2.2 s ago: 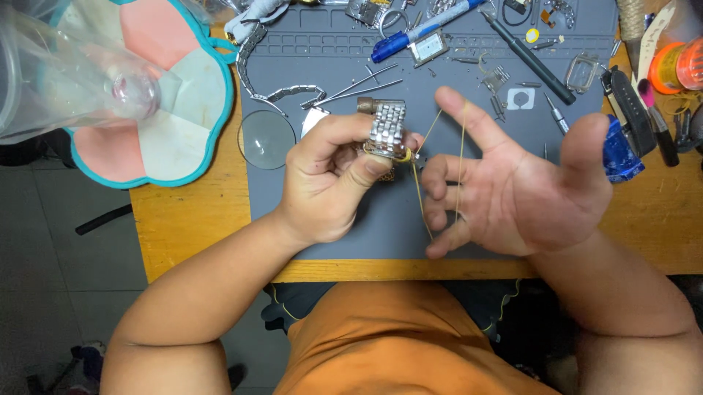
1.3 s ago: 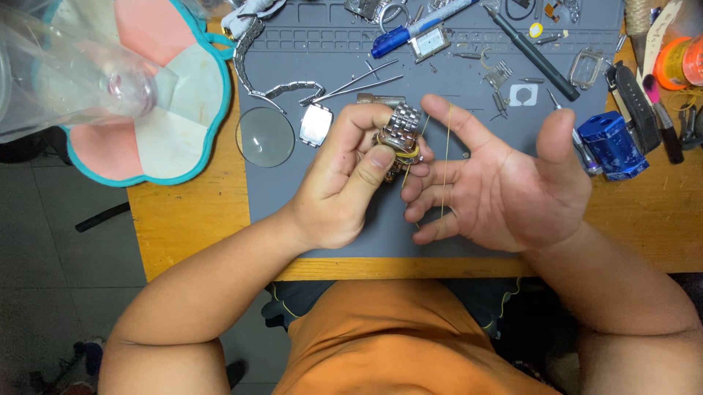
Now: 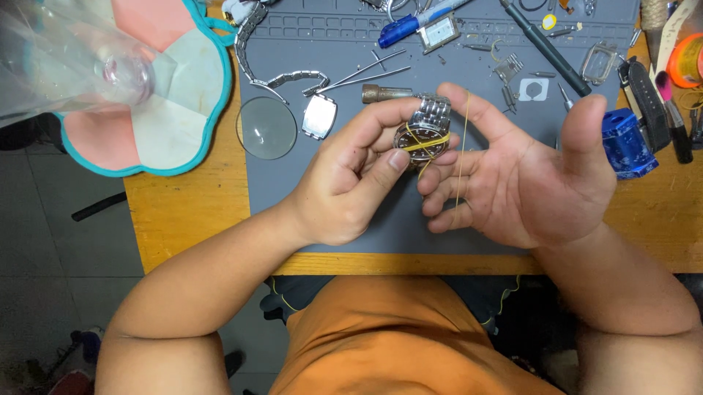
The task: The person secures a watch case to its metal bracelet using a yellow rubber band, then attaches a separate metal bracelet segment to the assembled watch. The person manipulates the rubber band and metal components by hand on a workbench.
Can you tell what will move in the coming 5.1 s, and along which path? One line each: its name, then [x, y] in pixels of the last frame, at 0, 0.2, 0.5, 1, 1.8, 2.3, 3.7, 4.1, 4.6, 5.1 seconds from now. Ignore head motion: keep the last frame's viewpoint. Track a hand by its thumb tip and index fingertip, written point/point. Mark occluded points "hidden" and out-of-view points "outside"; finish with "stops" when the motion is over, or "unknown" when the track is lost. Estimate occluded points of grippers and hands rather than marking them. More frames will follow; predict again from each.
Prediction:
silver watch with metal bracelet: [422, 138] [423, 137] [418, 147] [442, 197] [441, 156] [434, 146] [445, 169] [445, 172] [441, 195] [456, 206]
yellow rubber band: [426, 146] [427, 146] [420, 159] [435, 207] [475, 137] [468, 136] [454, 177] [456, 182] [478, 198] [491, 201]
left hand: [401, 156]/[421, 108] [401, 155]/[419, 110] [415, 172]/[423, 127] [428, 208]/[446, 192] [433, 199]/[464, 160] [417, 187]/[463, 151] [423, 185]/[453, 150] [424, 188]/[455, 151] [416, 209]/[459, 179] [429, 215]/[477, 194]
right hand: [602, 107]/[439, 92] [598, 107]/[437, 93] [586, 112]/[432, 97] [626, 136]/[434, 127] outside/[471, 120] outside/[470, 105] outside/[505, 108] outside/[507, 145] [522, 289]/[546, 231] [539, 272]/[640, 242]

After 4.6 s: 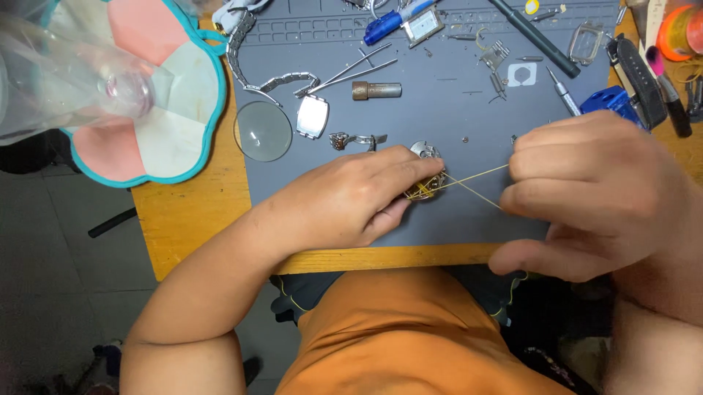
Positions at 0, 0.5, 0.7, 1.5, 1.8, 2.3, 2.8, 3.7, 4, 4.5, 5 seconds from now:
silver watch with metal bracelet: [424, 183] [438, 194] [434, 192] [432, 202] [432, 213] [419, 198] [425, 178] [416, 147] [413, 140] [435, 142] [408, 119]
yellow rubber band: [453, 182] [468, 185] [459, 177] [452, 192] [450, 206] [422, 198] [423, 178] [423, 153] [420, 144] [435, 149] [412, 136]
left hand: [401, 199]/[440, 166] [413, 204]/[457, 180] [410, 201]/[455, 180] [410, 219]/[462, 180] [420, 228]/[465, 203] [416, 228]/[447, 170] [420, 215]/[448, 150] [423, 166]/[420, 115] [420, 157]/[418, 106] [416, 156]/[435, 138] [391, 125]/[398, 124]
right hand: [498, 267]/[522, 210] [518, 250]/[616, 214] [504, 237]/[563, 177] [545, 342]/[510, 233] [541, 343]/[499, 243] [619, 304]/[498, 239] [514, 222]/[472, 227] [454, 310]/[418, 229] [448, 265]/[412, 167] [449, 218]/[431, 170] [419, 245]/[420, 214]

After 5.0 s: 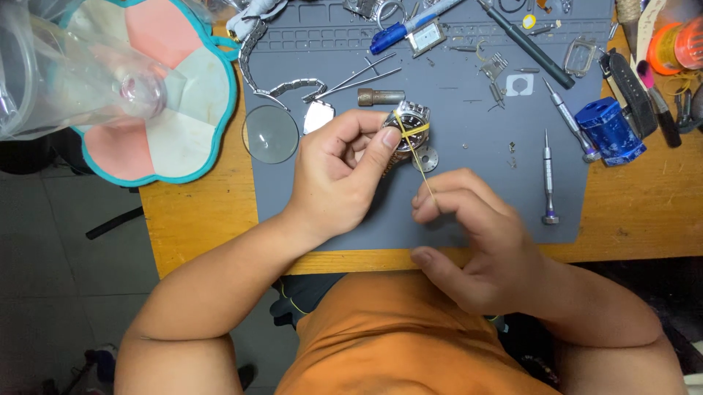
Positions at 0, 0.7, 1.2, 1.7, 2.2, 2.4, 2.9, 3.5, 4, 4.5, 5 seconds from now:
silver watch with metal bracelet: [409, 128] [401, 129] [403, 138] [417, 163] [432, 167] [427, 160] [426, 157] [435, 164] [443, 185] [432, 199] [429, 209]
yellow rubber band: [413, 144] [407, 153] [414, 157] [437, 174] [446, 178] [434, 174] [433, 170] [446, 169] [470, 189] [450, 194] [443, 207]
left hand: [393, 133]/[399, 132] [394, 137]/[393, 140] [402, 149]/[390, 153] [415, 174]/[401, 176] [424, 183]/[406, 181] [418, 172]/[397, 177] [420, 170]/[401, 173] [420, 178]/[410, 182] [429, 198]/[427, 191] [418, 204]/[429, 201] [427, 216]/[434, 206]
right hand: [418, 248]/[420, 218] [432, 272]/[427, 245] [452, 293]/[440, 268] [494, 247]/[509, 255] [474, 203]/[480, 224] [461, 220]/[485, 240] [480, 224]/[487, 264] [587, 141]/[507, 180] [536, 244]/[581, 207] [496, 265]/[522, 201] [488, 314]/[470, 230]

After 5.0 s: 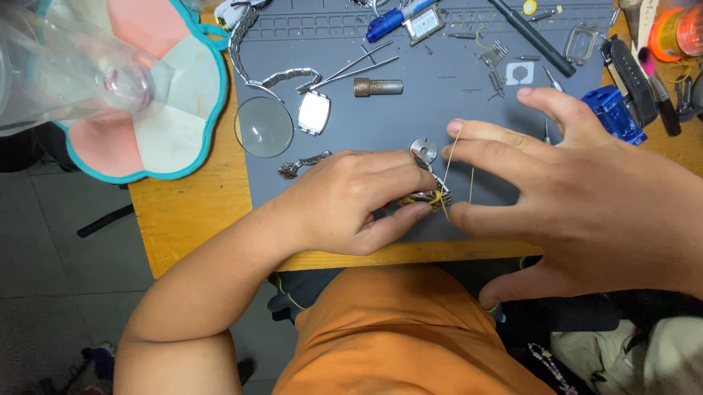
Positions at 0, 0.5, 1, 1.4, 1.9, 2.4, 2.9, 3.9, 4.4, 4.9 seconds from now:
silver watch with metal bracelet: [426, 197] [426, 215] [423, 169] [403, 140] [405, 138] [403, 152] [405, 168] [388, 245] [399, 182] [418, 159]
yellow rubber band: [440, 195] [430, 216] [420, 180] [401, 146] [401, 143] [400, 160] [396, 176] [383, 228] [387, 188] [410, 166]
left hand: [424, 204]/[431, 194] [420, 220]/[435, 213] [407, 175]/[417, 164] [390, 135]/[393, 137] [388, 133]/[401, 124] [384, 145]/[406, 138] [383, 157]/[415, 152] [366, 236]/[392, 235] [380, 174]/[403, 167] [391, 162]/[410, 133]
right hand: [486, 303]/[468, 219] [488, 325]/[451, 246] [438, 309]/[406, 225] [390, 248]/[389, 182] [396, 202]/[396, 178] [416, 185]/[404, 159] [418, 188]/[410, 162] [440, 212]/[414, 193] [420, 193]/[413, 175] [427, 159]/[418, 150]

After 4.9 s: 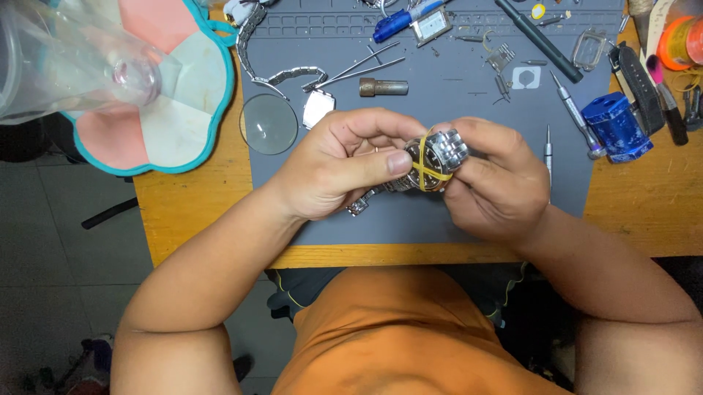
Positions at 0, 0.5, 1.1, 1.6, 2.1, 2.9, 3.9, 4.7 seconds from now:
silver watch with metal bracelet: [433, 161] [432, 154] [394, 132] [398, 150] [404, 164] [421, 198] [434, 186] [428, 186]
yellow rubber band: [424, 168] [425, 159] [388, 130] [393, 157] [418, 187] [430, 186] [423, 191] [425, 186]
left hand: [406, 164]/[426, 135] [407, 155]/[424, 133] [401, 151]/[404, 122] [399, 176]/[415, 137] [401, 197]/[428, 143] [419, 221]/[437, 168] [406, 177]/[451, 159] [424, 189]/[430, 174]
right hand: [441, 162]/[432, 153] [440, 158]/[430, 141] [410, 182]/[417, 160] [415, 236]/[438, 216] [484, 191]/[464, 207] [543, 157]/[474, 183] [436, 208]/[431, 161] [433, 199]/[429, 174]

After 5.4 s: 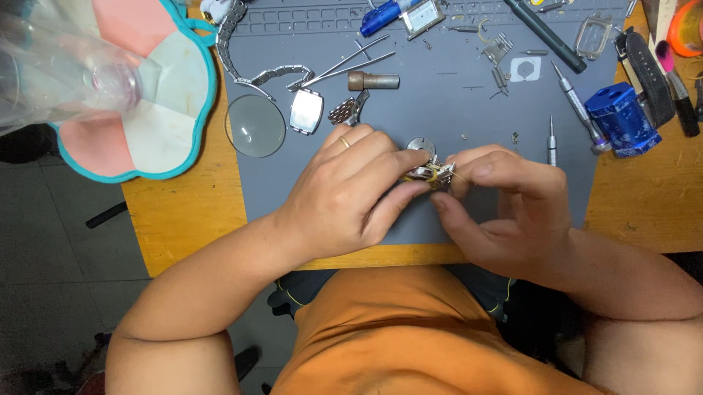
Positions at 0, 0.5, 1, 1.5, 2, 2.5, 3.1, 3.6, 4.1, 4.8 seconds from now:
silver watch with metal bracelet: [431, 174] [432, 176] [428, 170] [414, 152] [408, 140] [409, 112] [409, 111] [408, 113] [413, 123] [416, 124]
yellow rubber band: [434, 177] [435, 179] [425, 176] [415, 152] [410, 146] [410, 122] [411, 121] [408, 120] [411, 129] [414, 133]
left hand: [422, 180]/[424, 162] [420, 184]/[429, 154] [405, 176]/[423, 157] [398, 155]/[413, 137] [391, 144]/[400, 123] [393, 132]/[396, 92] [395, 137]/[394, 98] [392, 137]/[391, 100] [392, 146]/[388, 111] [395, 146]/[394, 124]
right hand: [441, 197]/[481, 173] [452, 218]/[466, 224] [465, 214]/[439, 220] [446, 210]/[426, 213] [424, 244]/[387, 243] [492, 231]/[533, 116] [488, 290]/[516, 150] [470, 316]/[477, 197] [434, 326]/[428, 244] [377, 263]/[390, 253]

